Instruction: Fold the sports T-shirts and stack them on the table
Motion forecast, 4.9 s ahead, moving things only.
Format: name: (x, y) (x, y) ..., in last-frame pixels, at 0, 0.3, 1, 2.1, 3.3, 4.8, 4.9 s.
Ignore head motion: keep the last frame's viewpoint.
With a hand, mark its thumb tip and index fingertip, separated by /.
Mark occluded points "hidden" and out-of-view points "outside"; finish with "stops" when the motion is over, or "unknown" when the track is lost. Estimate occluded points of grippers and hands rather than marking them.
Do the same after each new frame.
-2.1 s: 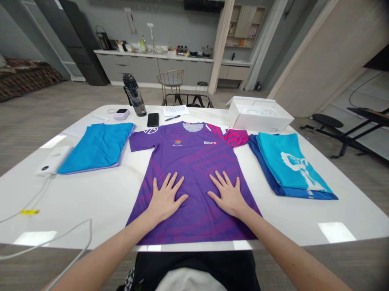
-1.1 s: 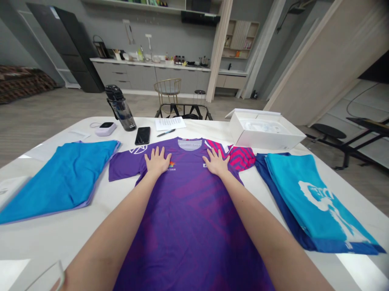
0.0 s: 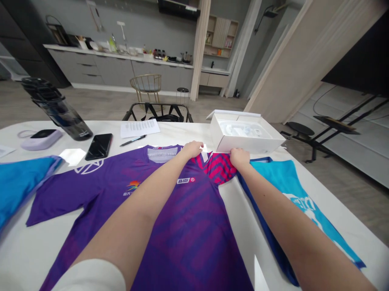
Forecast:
purple sports T-shirt with pink sleeve: (170, 218) (172, 217) (161, 223) (164, 224) (160, 221) (151, 236) (153, 239)
left hand: (201, 150)/(202, 148) (200, 152)/(201, 152) (167, 144)/(167, 151) (146, 169)/(149, 171) unknown
right hand: (233, 154)/(232, 155) (233, 156)/(232, 155) (158, 163)/(162, 166) (183, 141)/(182, 142) (164, 160)/(167, 151) (199, 258)/(206, 251) (211, 276)/(218, 273)

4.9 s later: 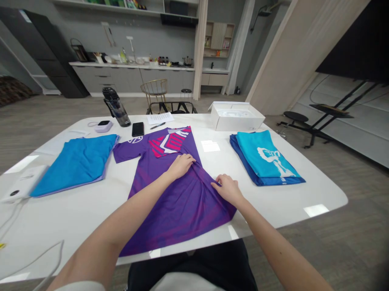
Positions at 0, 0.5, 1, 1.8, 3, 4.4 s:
purple sports T-shirt with pink sleeve: (176, 186) (176, 187) (169, 181) (169, 181) (169, 180) (165, 169)
left hand: (192, 163)/(196, 162) (192, 165)/(196, 167) (181, 201)/(187, 201) (187, 239)/(187, 235) (135, 152)/(137, 149) (139, 124)/(139, 128)
right hand: (213, 182)/(217, 183) (212, 198)/(208, 193) (183, 234)/(182, 229) (211, 230)/(213, 229) (162, 154)/(162, 154) (148, 131)/(147, 131)

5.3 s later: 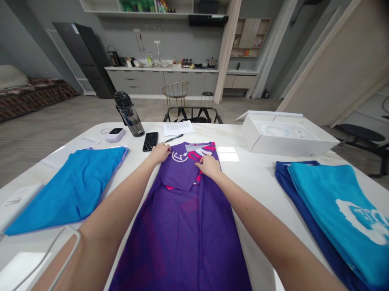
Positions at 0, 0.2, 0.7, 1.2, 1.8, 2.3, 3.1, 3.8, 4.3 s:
purple sports T-shirt with pink sleeve: (185, 206) (187, 207) (197, 206) (195, 209) (196, 219) (197, 232) (199, 263) (200, 242) (201, 255)
left hand: (171, 152)/(170, 151) (169, 151)/(168, 152) (180, 145)/(181, 144) (195, 169)/(194, 159) (190, 169)/(193, 164) (168, 230)/(162, 224) outside outside outside
right hand: (196, 163)/(200, 164) (194, 162)/(197, 164) (214, 147)/(217, 146) (200, 170)/(202, 162) (196, 188)/(199, 176) (192, 198)/(190, 188) (187, 235)/(181, 232) outside/(184, 267) outside

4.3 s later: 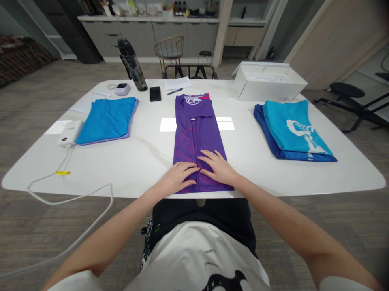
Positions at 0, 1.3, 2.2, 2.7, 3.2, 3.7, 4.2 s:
purple sports T-shirt with pink sleeve: (198, 139) (197, 127) (197, 125) (197, 114) (196, 114) (196, 118) (195, 111)
left hand: (195, 181)/(200, 171) (187, 129)/(186, 129) (185, 118)/(183, 121) (181, 93)/(181, 96) (180, 90)/(178, 88) (193, 101)/(191, 98) (193, 112)/(194, 108)
right hand: (202, 170)/(197, 159) (212, 129)/(216, 134) (214, 123)/(217, 123) (215, 99)/(214, 99) (208, 90)/(207, 86) (198, 99)/(199, 97) (195, 110)/(195, 107)

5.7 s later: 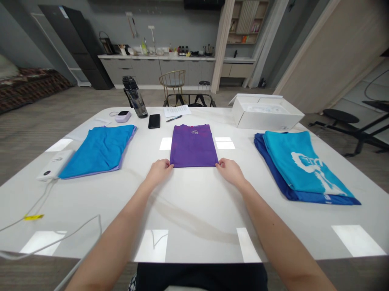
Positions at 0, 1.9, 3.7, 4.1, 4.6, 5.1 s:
purple sports T-shirt with pink sleeve: (194, 146) (193, 170) (328, 162) (300, 166) stops
right hand: (217, 164)/(218, 166) (208, 143)/(211, 144) (356, 120)/(352, 121) (298, 143)/(302, 134) (248, 139)/(246, 135) (167, 147)/(166, 145)

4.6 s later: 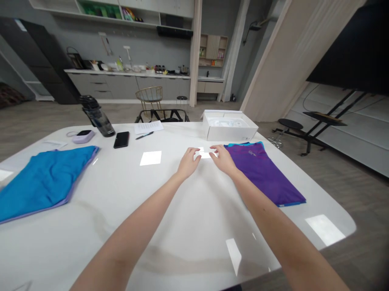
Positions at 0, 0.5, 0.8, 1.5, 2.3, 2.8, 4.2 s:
bright blue T-shirt with white print: (46, 178) (46, 178) (43, 180) (39, 174) (156, 182) (165, 193) (156, 198)
left hand: (199, 156)/(201, 150) (111, 167)/(113, 161) (51, 177)/(48, 172) (64, 166)/(69, 167) (170, 184)/(173, 187) (162, 163)/(159, 157) (134, 160)/(137, 162)
right hand: (211, 153)/(210, 149) (130, 168)/(129, 167) (88, 191)/(88, 193) (124, 184)/(129, 184) (170, 170)/(169, 166) (172, 194)/(173, 194) (160, 176)/(161, 169)

